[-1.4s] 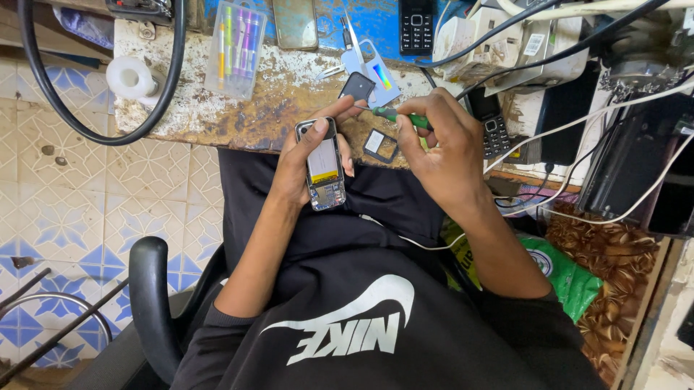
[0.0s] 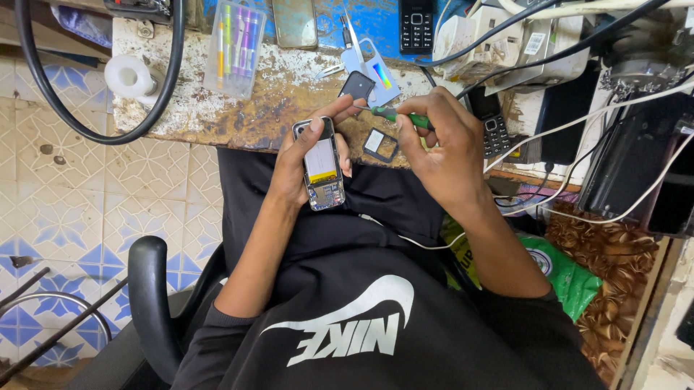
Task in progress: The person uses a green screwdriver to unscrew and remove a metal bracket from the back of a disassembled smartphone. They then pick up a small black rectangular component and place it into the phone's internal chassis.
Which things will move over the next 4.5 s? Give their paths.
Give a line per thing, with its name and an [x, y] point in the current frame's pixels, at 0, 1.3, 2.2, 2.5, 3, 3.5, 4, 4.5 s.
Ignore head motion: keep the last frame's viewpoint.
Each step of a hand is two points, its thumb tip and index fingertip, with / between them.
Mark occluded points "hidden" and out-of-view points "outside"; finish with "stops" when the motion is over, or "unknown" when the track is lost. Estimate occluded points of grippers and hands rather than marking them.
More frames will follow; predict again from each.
green screwdriver: [397, 115] [378, 134] [375, 135] [355, 143] [381, 131] stops
left hand: [319, 122]/[349, 98] [283, 117]/[353, 105] [286, 125]/[351, 110] [295, 120]/[353, 107] stops
right hand: [400, 116]/[395, 109] [393, 132]/[386, 126] [389, 135]/[383, 129] [365, 168]/[356, 149] [377, 135]/[399, 129] [367, 145]/[380, 128] [377, 131]/[405, 130] [366, 140]/[387, 127]

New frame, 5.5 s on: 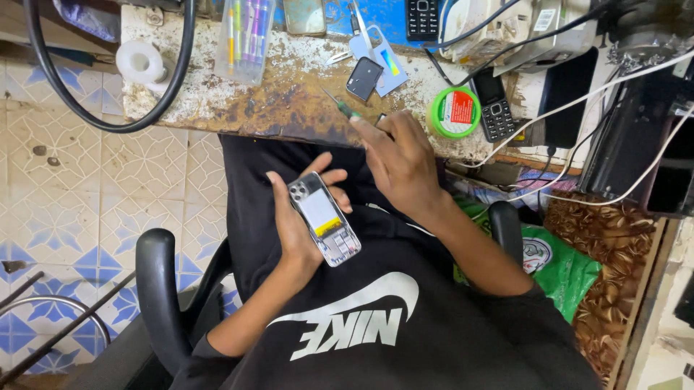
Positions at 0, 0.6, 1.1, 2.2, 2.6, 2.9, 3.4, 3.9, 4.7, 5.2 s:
opened smartphone: [324, 219] [353, 279] [316, 205] [313, 191] [310, 187] [308, 186] [305, 185] [297, 182] stops
green screwdriver: [348, 112] [306, 91] stops
black frame piece with white label: [383, 121] [383, 121] [364, 129] [347, 146] [319, 164] [323, 161] [322, 160] [315, 164] [294, 216] [287, 215]
left hand: [270, 175]/[330, 158] [347, 236]/[392, 254] [270, 169]/[336, 153] [261, 162]/[321, 142] [328, 170]/[322, 143] [330, 170]/[323, 141] [324, 169]/[319, 148] [316, 160]/[309, 143] [250, 147]/[314, 135] [243, 152]/[311, 131]
right hand: [369, 135]/[353, 120] [391, 118]/[380, 99] [374, 138]/[373, 104] [355, 154]/[358, 125] [334, 177]/[335, 139] [347, 170]/[354, 131] [348, 170]/[357, 133] [343, 178]/[355, 142] [340, 220]/[326, 194] [334, 217]/[319, 190]

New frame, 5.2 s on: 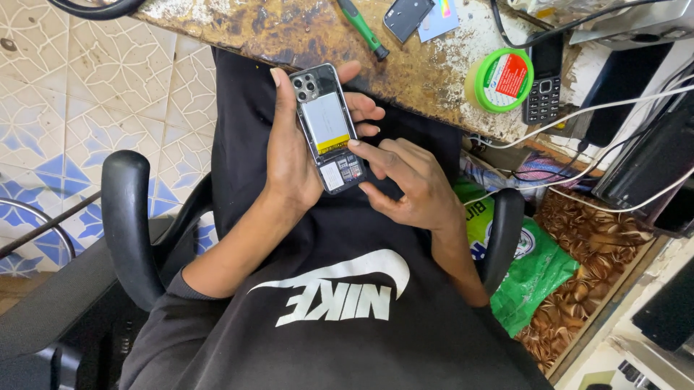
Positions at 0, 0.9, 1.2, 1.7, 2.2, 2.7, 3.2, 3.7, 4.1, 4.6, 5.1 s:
opened smartphone: [327, 129] [316, 127] [315, 132] [321, 134] [324, 139] [321, 139] [318, 132] [356, 106] [358, 105] [350, 117] [355, 123]
black frame piece with white label: [342, 173] [352, 166] [352, 169] [351, 175] [355, 178] [354, 178] [353, 169] [387, 150] [389, 150] [389, 157] [394, 160]
left hand: [275, 76]/[359, 67] [246, 119]/[327, 76] [240, 124]/[322, 87] [248, 112]/[332, 83] [245, 127]/[337, 90] [244, 129]/[330, 93] [248, 116]/[326, 83] [383, 155]/[381, 80] [386, 149]/[383, 80] [387, 158]/[381, 85] [391, 164]/[384, 92]
right hand: [360, 176]/[353, 143] [339, 195]/[367, 138] [340, 203]/[368, 142] [353, 203]/[371, 149] [342, 205]/[379, 162] [341, 203]/[377, 158] [352, 181]/[361, 138] [383, 164]/[394, 140] [417, 155]/[396, 140] [418, 158]/[395, 141] [418, 159]/[399, 148]

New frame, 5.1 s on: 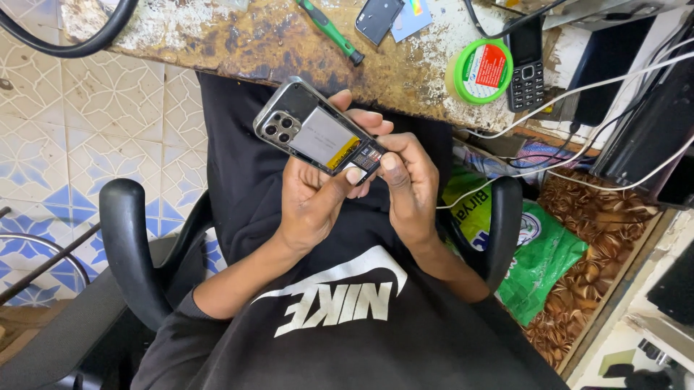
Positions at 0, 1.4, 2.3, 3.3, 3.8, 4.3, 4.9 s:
opened smartphone: [320, 130] [286, 111] [268, 117] [283, 125] [277, 121] stops
green screwdriver: [321, 19] [321, 19] [341, 26] [410, 34] [410, 86] [373, 191] [373, 192]
black frame piece with white label: [363, 163] [332, 147] [301, 157] [308, 164] stops
left hand: [358, 168]/[346, 96] [335, 142]/[309, 68] [290, 129]/[296, 79] [237, 113]/[315, 87] [227, 108]/[301, 80] stops
right hand: [386, 160]/[371, 149] [337, 168]/[331, 176] [351, 43]/[367, 43] [415, 28]/[420, 36] [427, 86]/[439, 75] [402, 190]/[408, 187] [401, 191]/[407, 188]

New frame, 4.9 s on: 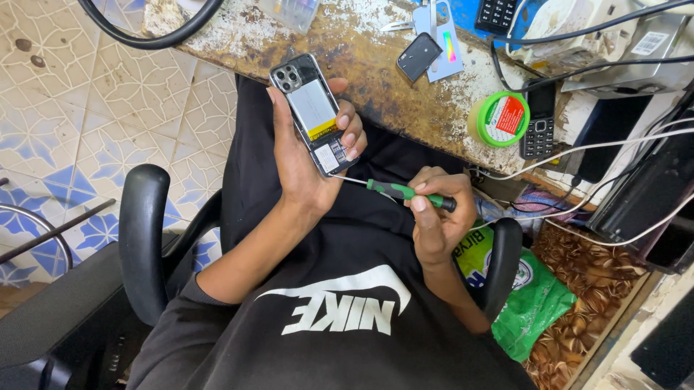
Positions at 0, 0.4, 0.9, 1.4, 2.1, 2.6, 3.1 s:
opened smartphone: [313, 114] [314, 114] [314, 114] [316, 113] [317, 112] [335, 119] [325, 123]
left hand: [273, 95]/[346, 85] [273, 93]/[346, 87] [275, 93]/[347, 88] [274, 96]/[349, 84] [280, 96]/[349, 84] [308, 105]/[365, 100] [288, 106]/[354, 104]
right hand: [417, 195]/[422, 193] [416, 194]/[421, 192] [418, 191]/[422, 193] [419, 184]/[419, 187] [418, 182]/[413, 179] [410, 199]/[395, 191] [382, 205]/[390, 188]

